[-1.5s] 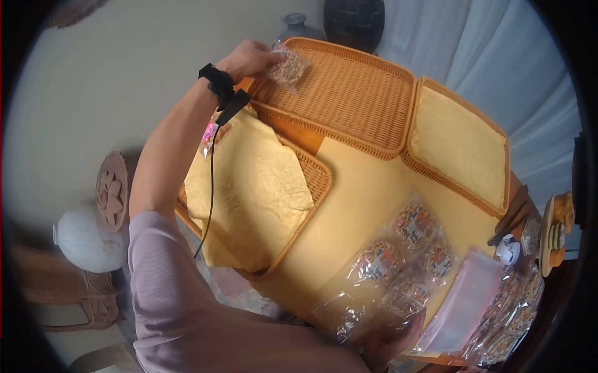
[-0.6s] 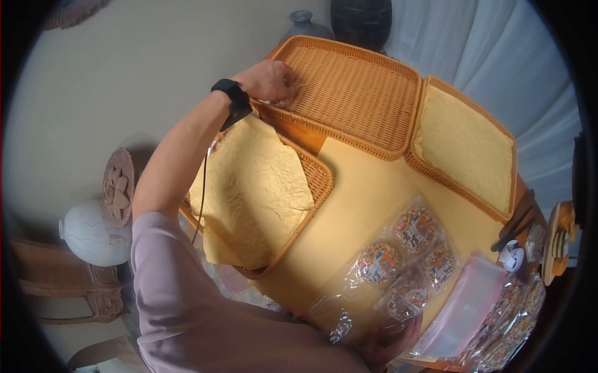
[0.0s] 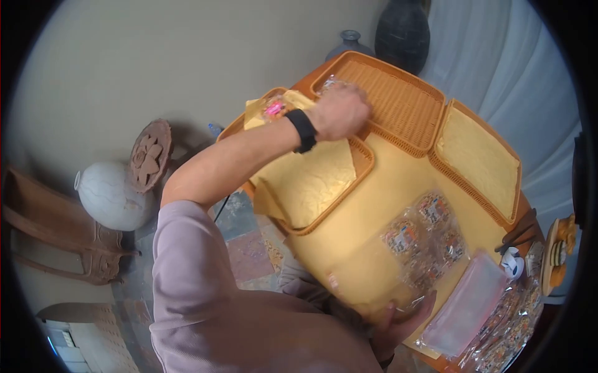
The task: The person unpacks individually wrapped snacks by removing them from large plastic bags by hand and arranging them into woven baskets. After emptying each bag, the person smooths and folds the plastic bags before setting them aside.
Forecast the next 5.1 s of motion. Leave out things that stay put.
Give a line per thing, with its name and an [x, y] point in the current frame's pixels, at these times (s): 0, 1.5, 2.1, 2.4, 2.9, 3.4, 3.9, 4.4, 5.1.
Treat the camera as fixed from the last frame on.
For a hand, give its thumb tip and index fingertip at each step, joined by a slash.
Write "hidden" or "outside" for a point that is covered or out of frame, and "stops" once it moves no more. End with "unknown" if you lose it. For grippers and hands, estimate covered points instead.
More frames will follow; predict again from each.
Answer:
wrapped round grain snack: hidden [423, 274] [331, 291] [336, 125] [356, 66] [351, 70] [357, 75] [351, 78] [351, 77]
left hand: [355, 118]/[354, 111] [409, 280]/[403, 275] [307, 273]/[310, 270] [309, 105]/[310, 114] [344, 52]/[343, 55] [333, 64]/[332, 63] [365, 72]/[369, 63] [357, 83]/[356, 71] [351, 171]/[363, 146]

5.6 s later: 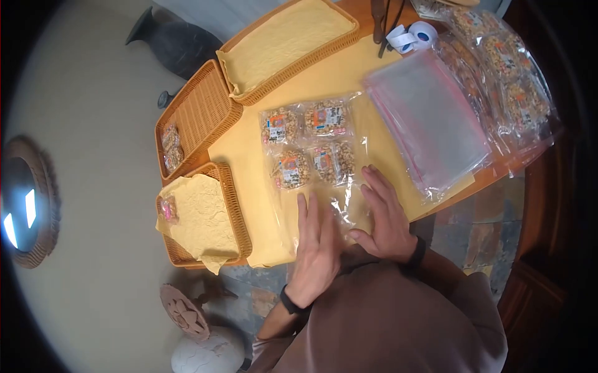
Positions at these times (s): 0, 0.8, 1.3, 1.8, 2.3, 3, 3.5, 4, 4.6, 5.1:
wrapped round grain snack: [334, 162] [348, 185] [331, 246] [174, 165] [186, 141] stops
wrapped round grain snack: [291, 169] [291, 169] [291, 169] [291, 169] [291, 169] [291, 169] [291, 169] [291, 169] [319, 215] [326, 264]
large clear plastic bag: [315, 173] [323, 172] [318, 180] [313, 174] [312, 172] [313, 173] [312, 175] [316, 178] [314, 177] [306, 182]
left hand: [331, 240]/[329, 208] [354, 219]/[341, 171] [331, 273]/[317, 228] [180, 181]/[168, 157] [194, 141]/[180, 151] [194, 141]/[183, 138] [183, 169]/[175, 161] [323, 278]/[322, 258] [332, 242]/[315, 205] [324, 283]/[319, 240]
right hand: [347, 231]/[364, 185] [347, 232]/[367, 174] [346, 233]/[362, 175] [349, 224]/[360, 174] [348, 219]/[363, 169] [350, 216]/[359, 172] [350, 218]/[360, 175] stops

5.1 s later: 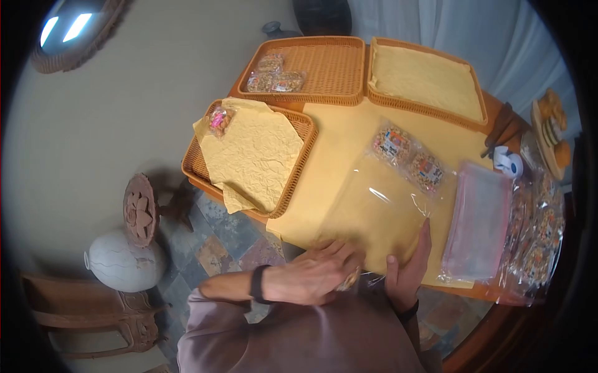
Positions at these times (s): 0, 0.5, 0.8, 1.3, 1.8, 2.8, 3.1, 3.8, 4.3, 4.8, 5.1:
wrapped round grain snack: [349, 275] [290, 75] [301, 53] [301, 63] [296, 62] stops
left hand: [334, 289]/[359, 252] [284, 85]/[291, 47] [299, 58]/[309, 34] [309, 65]/[301, 52] [305, 70]/[297, 52] [300, 69]/[285, 53] [307, 152]/[310, 132] [360, 266]/[363, 233] [396, 237]/[391, 205] [409, 214]/[399, 189] [415, 208]/[410, 182]

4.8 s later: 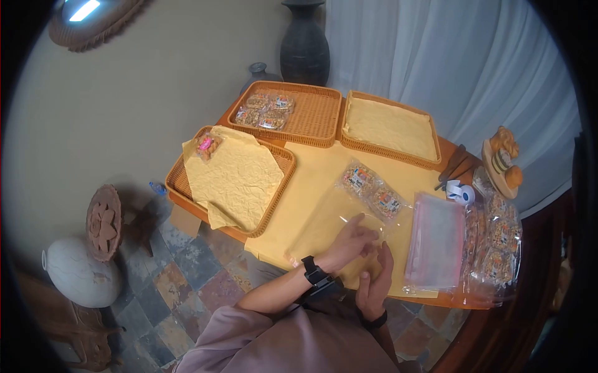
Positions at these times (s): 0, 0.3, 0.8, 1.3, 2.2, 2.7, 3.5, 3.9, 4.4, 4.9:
wrapped round grain snack: [386, 202] [386, 202] [392, 208] [387, 229] [348, 250] [256, 263] [295, 124] stops
left hand: [374, 233]/[364, 216] [379, 230]/[373, 211] [381, 208]/[379, 220] [372, 235]/[373, 236] [330, 243]/[332, 234] [260, 236]/[273, 231] [296, 115]/[289, 114] [304, 121]/[294, 119] [304, 129]/[294, 124] [302, 132]/[298, 123]
right hand: [365, 270]/[385, 245] [364, 268]/[390, 243] [368, 264]/[389, 240] [371, 264]/[400, 241] [370, 264]/[396, 239] stops

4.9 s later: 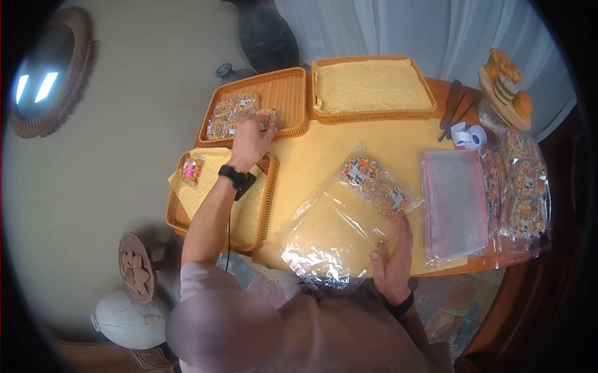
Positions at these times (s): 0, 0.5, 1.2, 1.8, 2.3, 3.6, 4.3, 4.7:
wrapped round grain snack: [391, 200] [391, 200] [395, 200] [349, 254] [250, 177] [270, 98] [278, 94] [270, 97]
large clear plastic bag: [346, 224] [354, 224] [357, 219] [362, 217] [355, 217] hidden [346, 215] [346, 214]
left hand: [271, 127]/[264, 119] [299, 296]/[303, 294] [387, 211]/[384, 215] [336, 256]/[340, 252] [230, 173]/[231, 175] [263, 96]/[254, 99] [288, 100]/[286, 91] [277, 109]/[274, 95]

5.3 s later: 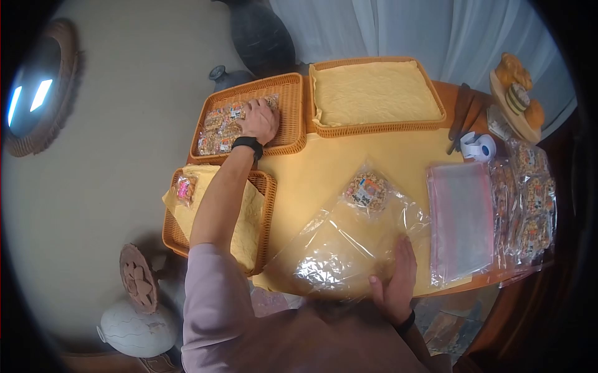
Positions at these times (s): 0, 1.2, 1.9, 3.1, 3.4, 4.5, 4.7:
wrapped round grain snack: [366, 190] [366, 190] [366, 190] [366, 190] [366, 190] [366, 220] [334, 284]
large clear plastic bag: [349, 238] [351, 240] [347, 247] [341, 248] [339, 247] [347, 236] [348, 237]
left hand: [277, 112]/[263, 105] [274, 119]/[264, 116] [347, 333]/[348, 326] [316, 348]/[325, 345] [308, 299]/[316, 285] [356, 243]/[356, 251] [310, 297]/[311, 292]

